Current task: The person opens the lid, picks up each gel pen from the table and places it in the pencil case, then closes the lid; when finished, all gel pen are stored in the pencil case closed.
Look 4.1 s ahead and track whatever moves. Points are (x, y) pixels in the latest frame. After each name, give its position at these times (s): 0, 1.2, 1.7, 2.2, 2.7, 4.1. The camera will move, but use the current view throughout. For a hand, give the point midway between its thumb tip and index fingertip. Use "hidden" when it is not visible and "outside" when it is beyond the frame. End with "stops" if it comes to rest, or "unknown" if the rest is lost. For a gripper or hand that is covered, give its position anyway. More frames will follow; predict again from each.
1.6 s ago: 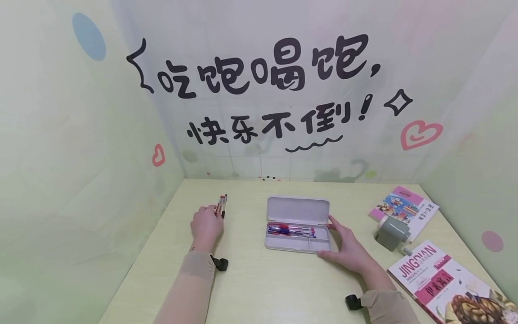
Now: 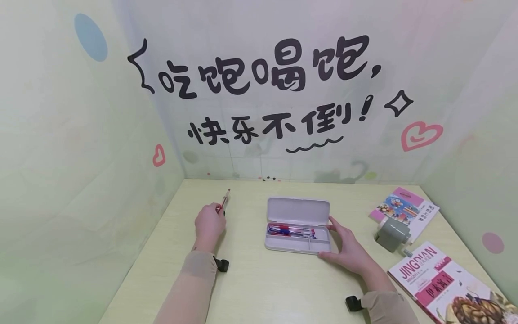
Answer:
red gel pen: (222, 205) (286, 225) (300, 233) (295, 234) stops
left hand: (222, 210) (287, 227) (294, 235) (293, 236) (289, 231) (219, 212)

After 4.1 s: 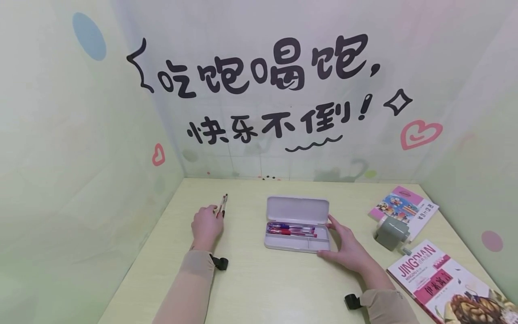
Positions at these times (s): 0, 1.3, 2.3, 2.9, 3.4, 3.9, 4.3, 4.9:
red gel pen: (219, 211) (218, 210) (265, 202) (289, 217) (295, 231) stops
left hand: (219, 211) (216, 218) (262, 209) (282, 222) (291, 232) (294, 234) (294, 233) (291, 231)

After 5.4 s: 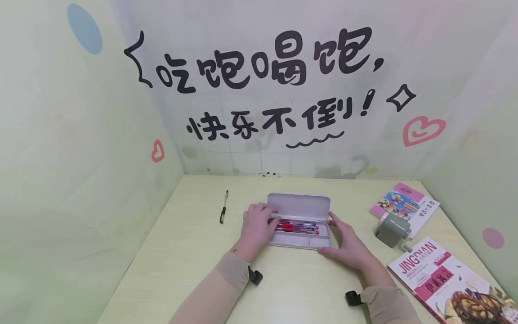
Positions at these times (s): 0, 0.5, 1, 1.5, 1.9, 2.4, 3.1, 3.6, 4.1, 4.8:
black gel pen: (224, 207) (224, 207) (224, 207) (224, 207) (226, 205) (242, 196) (273, 199) (289, 211) (295, 221) (294, 222)
left hand: (280, 215) (240, 203) (228, 205) (224, 213) (224, 212) (238, 204) (268, 206) (281, 215) (287, 222) (287, 220)

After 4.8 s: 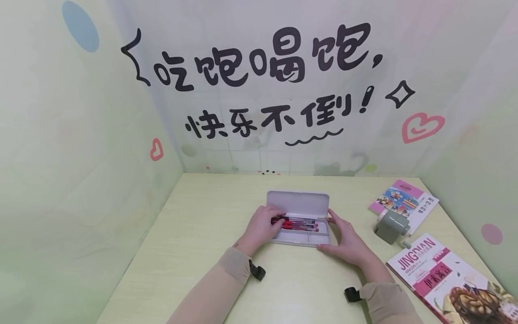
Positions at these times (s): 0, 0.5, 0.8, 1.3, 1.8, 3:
lavender pencil case: (297, 219) (297, 219) (297, 219) (298, 220) (298, 221) (298, 229)
left hand: (286, 218) (283, 211) (280, 198) (276, 188) (278, 195) (277, 230)

